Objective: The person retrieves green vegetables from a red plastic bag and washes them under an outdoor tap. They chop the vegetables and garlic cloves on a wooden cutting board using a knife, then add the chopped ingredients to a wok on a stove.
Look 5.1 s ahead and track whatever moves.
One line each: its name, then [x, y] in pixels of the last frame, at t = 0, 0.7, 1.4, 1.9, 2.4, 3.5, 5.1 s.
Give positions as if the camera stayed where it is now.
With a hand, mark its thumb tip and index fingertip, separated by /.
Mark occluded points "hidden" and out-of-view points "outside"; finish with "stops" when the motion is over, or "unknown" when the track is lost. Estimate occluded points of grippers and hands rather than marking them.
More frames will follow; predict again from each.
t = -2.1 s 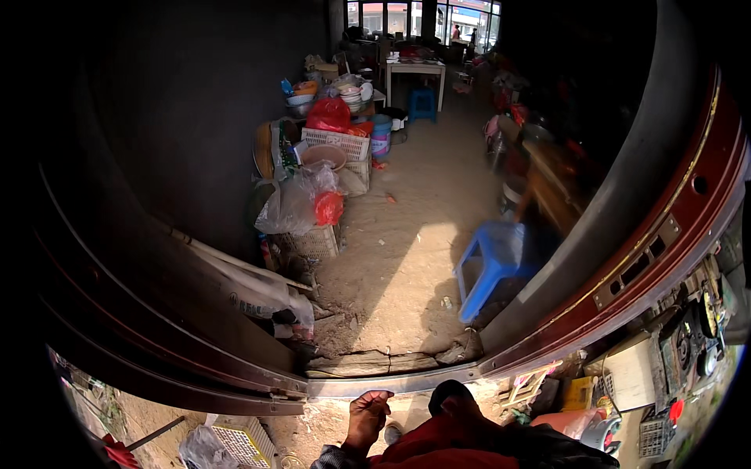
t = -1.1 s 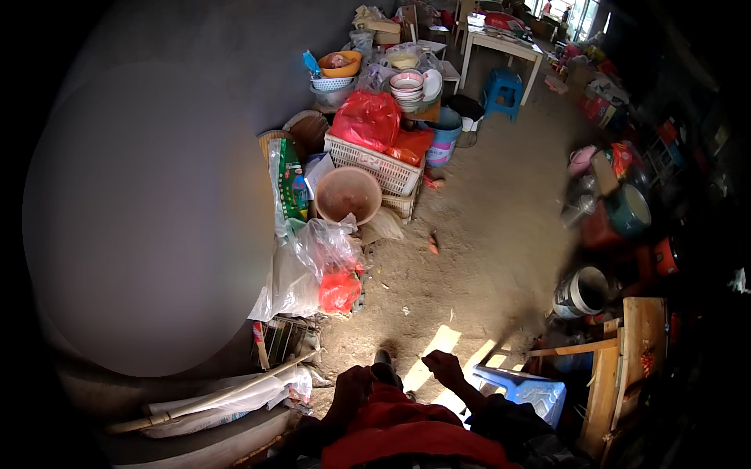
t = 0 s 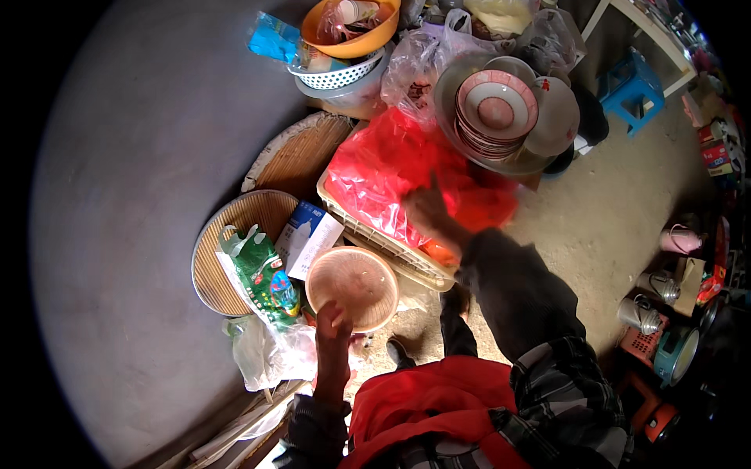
small pinkish-red plastic bag: [378, 170] [363, 204] [357, 187] [363, 193] [346, 226] [337, 166] [380, 224]
orange-red plastic bag: [475, 211] [475, 211] [475, 211] [475, 211] [475, 211] [456, 197] [406, 183]
large translucent red plastic bag: hidden hidden hidden hidden hidden [509, 186] [486, 218]
left hand: [347, 319]/[337, 305] [309, 215]/[321, 225] [305, 176]/[293, 165] [238, 224]/[247, 212] [268, 249]/[279, 238] [277, 164]/[271, 147] [353, 142]/[356, 141]
right hand: [405, 207]/[406, 202] [436, 216]/[448, 184] [414, 224]/[426, 210] [310, 220]/[310, 213] [375, 226]/[379, 218] [410, 276]/[418, 271] [503, 216]/[499, 211]

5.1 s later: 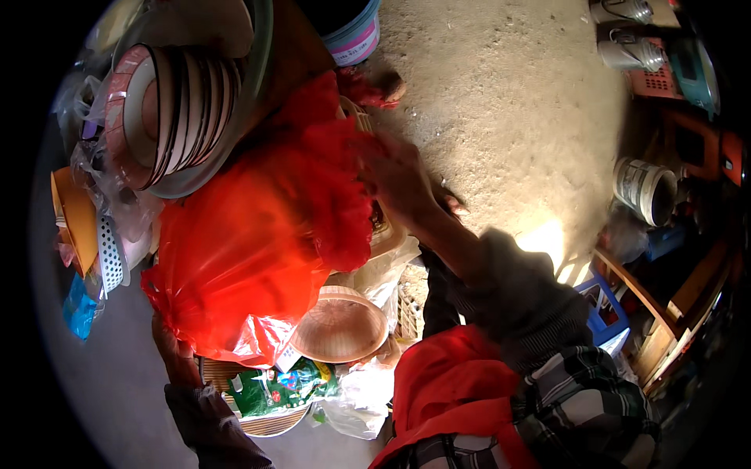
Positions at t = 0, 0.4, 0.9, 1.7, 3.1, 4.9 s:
small pinkish-red plastic bag: [249, 340] [231, 350] [213, 346] [214, 269] [213, 316] [213, 316]
orange-red plastic bag: [237, 252] [212, 256] [203, 262] [248, 190] hidden [331, 353]
large translucent red plastic bag: [337, 182] [324, 241] [437, 293] [451, 440] outside [379, 468]
left hand: [164, 310]/[171, 287] [151, 315]/[155, 297] [143, 318]/[139, 297] [245, 242]/[242, 232] outside [413, 466]/[413, 463]
right hand: [356, 150]/[349, 147] [397, 232]/[381, 200] [716, 344]/[719, 303] unknown

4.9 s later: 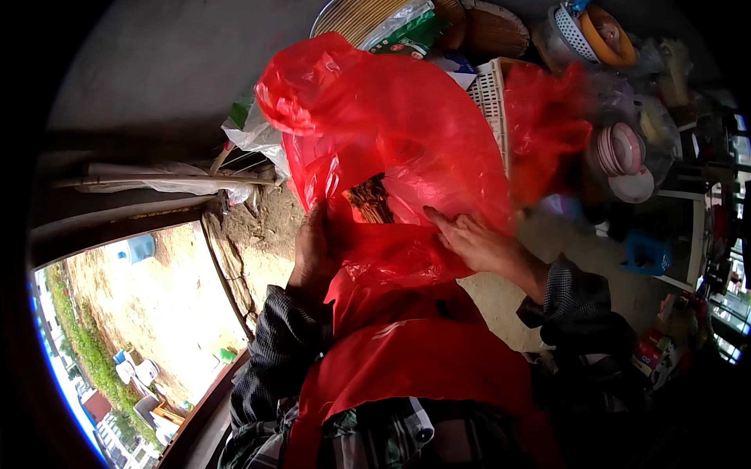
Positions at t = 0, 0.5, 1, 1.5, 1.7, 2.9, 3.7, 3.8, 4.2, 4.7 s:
large translucent red plastic bag: [385, 158] [326, 192] [320, 227] [320, 222] [316, 221] [333, 228] [348, 207] [350, 203] [442, 154] [618, 38]
bunch of leafy green vegetables: hidden hidden hidden hidden hidden hidden [436, 235] [452, 234] [550, 191] [644, 165]
left hand: [324, 201]/[338, 202] [288, 271]/[315, 261] [271, 305]/[298, 288] [281, 297]/[313, 284] [285, 296]/[314, 285] [286, 277]/[313, 281] [313, 254]/[335, 258] [317, 249]/[337, 255] [355, 212]/[373, 234] outside/[520, 17]
right hand: [439, 243]/[428, 209] [366, 282]/[366, 276] [356, 274]/[364, 265] [363, 281]/[369, 259] [367, 272]/[377, 264] [357, 260]/[355, 250] [508, 268]/[501, 247] [538, 274]/[528, 254] [606, 264]/[593, 253] [642, 229]/[633, 218]

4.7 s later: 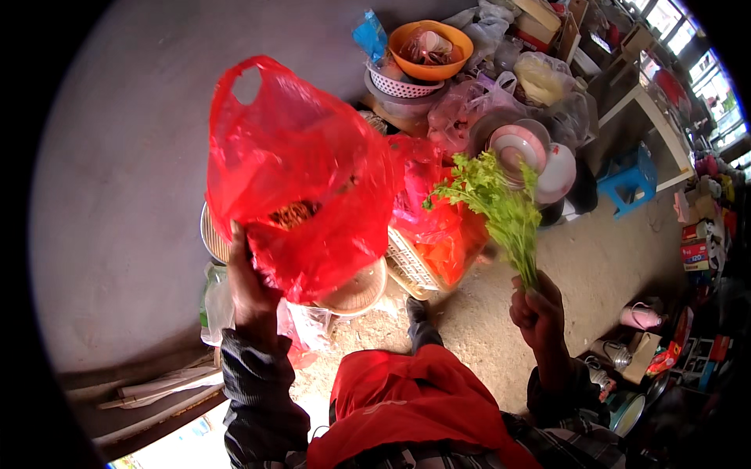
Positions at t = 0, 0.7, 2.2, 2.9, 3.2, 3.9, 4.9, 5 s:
large translucent red plastic bag: [300, 188] [404, 150] outside hidden hidden hidden hidden hidden
bunch of leafy green vegetables: [502, 211] [498, 221] outside outside outside outside outside outside
left hand: [238, 223]/[270, 209] [389, 191]/[397, 188] outside outside outside outside outside outside
right hand: [530, 293]/[517, 283] [517, 273]/[509, 268] outside outside outside outside outside outside

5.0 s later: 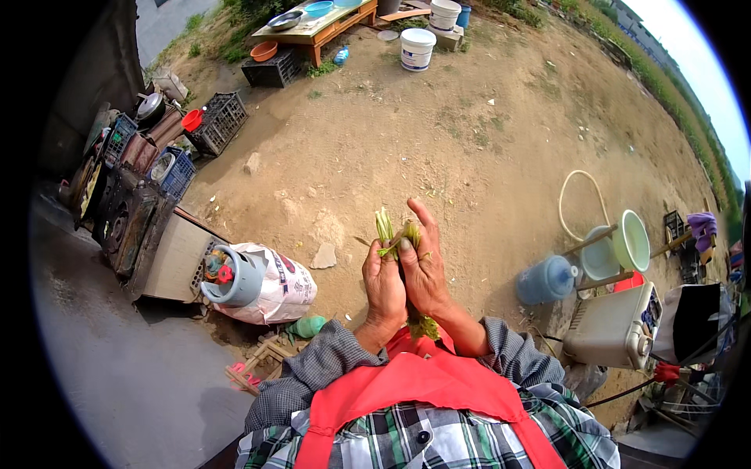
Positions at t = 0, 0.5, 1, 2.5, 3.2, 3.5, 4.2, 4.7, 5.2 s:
bunch of leafy green vegetables: [398, 249] [370, 122] [336, 60] [212, 60] [189, 116] [191, 126] [199, 119] stops
red plastic water ladle: [192, 120] [192, 120] [192, 120] [192, 120] [197, 120] [197, 123] [223, 102] [215, 96] [215, 96]
left hand: [391, 245]/[400, 237] [367, 100]/[375, 103] [338, 51]/[344, 57] [194, 64]/[201, 61] [172, 128]/[175, 124] [175, 139]/[177, 131] [183, 130]/[187, 125] [187, 120]/[190, 120] [190, 123]/[192, 120]
right hand: [400, 243]/[400, 235] [371, 98]/[364, 97] [339, 47]/[348, 55] [216, 58]/[214, 69] [210, 118]/[217, 117] [209, 119]/[213, 121] [231, 98]/[235, 99] [182, 99]/[183, 97] [181, 102]/[177, 102]

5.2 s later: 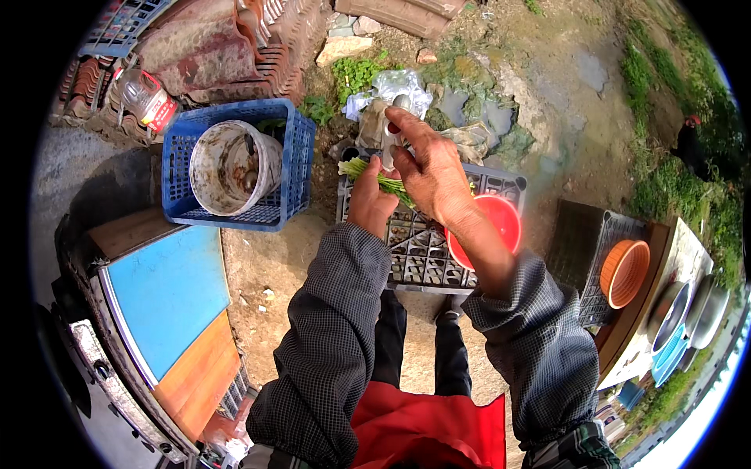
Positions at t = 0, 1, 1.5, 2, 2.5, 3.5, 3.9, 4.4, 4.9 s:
bunch of leafy green vegetables: [387, 184] [366, 183] [380, 186] [373, 169] [378, 170] [375, 182] [380, 182] [390, 177] [373, 189]
left hand: [375, 152]/[384, 159] [376, 174]/[388, 175] [389, 165]/[400, 169] [389, 170]/[397, 171] [391, 169]/[400, 169] [395, 178]/[415, 176] [403, 171]/[421, 170] [385, 157]/[404, 158] [361, 172]/[382, 174]
right hand: [396, 149]/[394, 110] [372, 176]/[378, 165] [398, 190]/[401, 179] [397, 163]/[400, 160] [394, 176]/[397, 181] [393, 172]/[401, 165] [397, 170]/[413, 153] [422, 164]/[391, 131] [396, 173]/[402, 122]

